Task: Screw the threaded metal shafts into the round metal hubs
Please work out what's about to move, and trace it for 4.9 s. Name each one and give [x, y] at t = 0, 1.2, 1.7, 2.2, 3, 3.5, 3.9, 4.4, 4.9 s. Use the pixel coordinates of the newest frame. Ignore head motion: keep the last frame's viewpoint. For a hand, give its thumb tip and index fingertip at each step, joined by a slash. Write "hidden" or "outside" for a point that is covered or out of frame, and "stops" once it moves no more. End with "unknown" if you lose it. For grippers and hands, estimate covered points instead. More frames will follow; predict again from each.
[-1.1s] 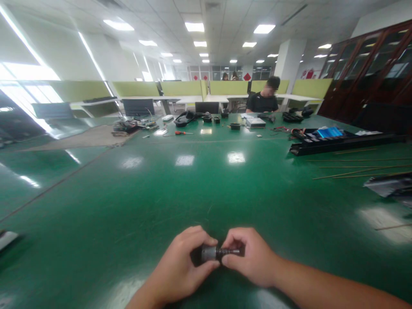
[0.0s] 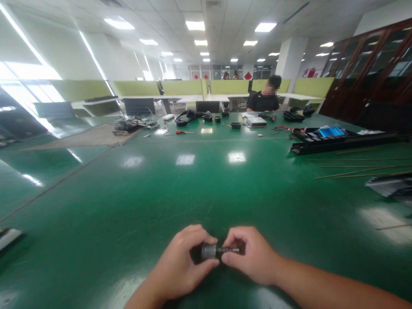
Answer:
round metal hub with shaft: [209, 251] [208, 251] [208, 252] [207, 251] [206, 250] [205, 248] [203, 247] [202, 247] [199, 244]
small threaded metal piece: [226, 250] [226, 249] [226, 249] [227, 249] [226, 246] [227, 244] [228, 243] stops
left hand: [214, 260]/[214, 250] [214, 259]/[213, 249] [213, 259]/[213, 250] [213, 259]/[213, 248] [211, 256]/[212, 245] [211, 253]/[211, 244] [209, 252]/[211, 242] [209, 251]/[210, 241] [207, 249]/[207, 239]
right hand: [224, 259]/[227, 257] [223, 258]/[227, 256] [224, 258]/[227, 256] [224, 257]/[228, 255] [224, 253]/[228, 252] [224, 251]/[229, 251] [225, 249]/[229, 250] [224, 248]/[230, 249] [224, 247]/[231, 246]

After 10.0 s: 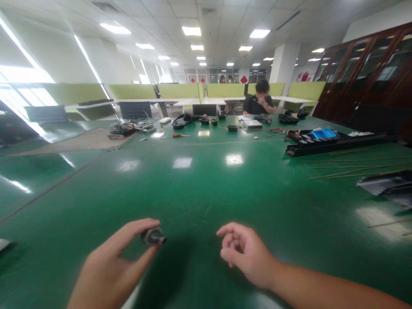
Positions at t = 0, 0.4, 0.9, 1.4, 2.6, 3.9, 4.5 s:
round metal hub with shaft: hidden [211, 252] [206, 251] [206, 253] [206, 254] [203, 253] [202, 253]
right hand: [221, 257]/[217, 240] [224, 264]/[219, 241] [219, 267]/[217, 247] [219, 262]/[219, 257] [219, 260]/[222, 258] [219, 257]/[223, 256] [219, 254]/[223, 253]

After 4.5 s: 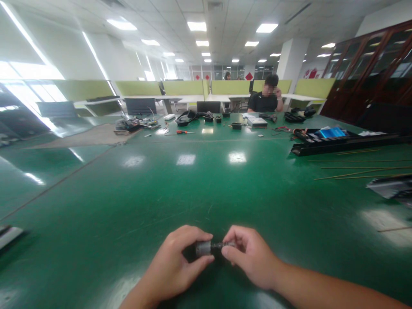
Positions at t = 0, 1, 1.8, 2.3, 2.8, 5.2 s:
round metal hub with shaft: [204, 249] [200, 246] [198, 245] [195, 244] [193, 240] hidden
left hand: [210, 254]/[212, 242] [206, 251]/[209, 240] [204, 249]/[207, 238] [201, 249]/[204, 236] [199, 245]/[199, 229] [209, 253]/[216, 229]
right hand: [221, 252]/[225, 251] [220, 249]/[228, 249] [222, 246]/[230, 247] [222, 246]/[230, 248] [222, 246]/[230, 247] [219, 247]/[217, 255]

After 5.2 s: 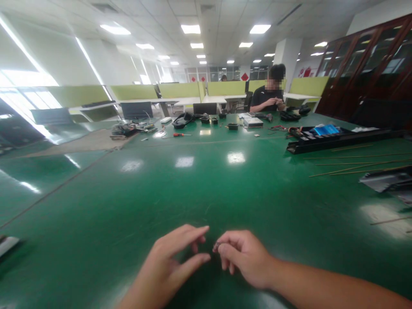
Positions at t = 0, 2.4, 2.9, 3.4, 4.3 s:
right hand: [215, 247]/[213, 255] [213, 271]/[212, 274] [213, 272]/[212, 273] [218, 256]/[214, 233] [221, 260]/[214, 235]

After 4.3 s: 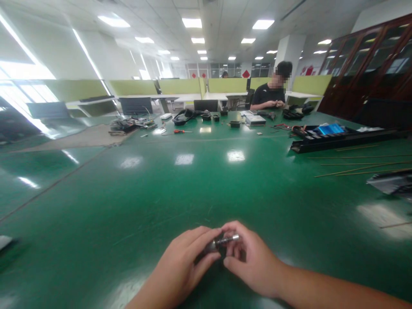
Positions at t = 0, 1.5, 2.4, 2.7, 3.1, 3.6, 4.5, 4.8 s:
round metal hub with shaft: [211, 245] [210, 261] [208, 261] stops
small threaded metal piece: [225, 240] [229, 256] stops
left hand: [215, 255]/[222, 233] [214, 267]/[222, 257] [212, 268]/[218, 254] stops
right hand: [226, 263]/[218, 237] [220, 261]/[222, 266] stops

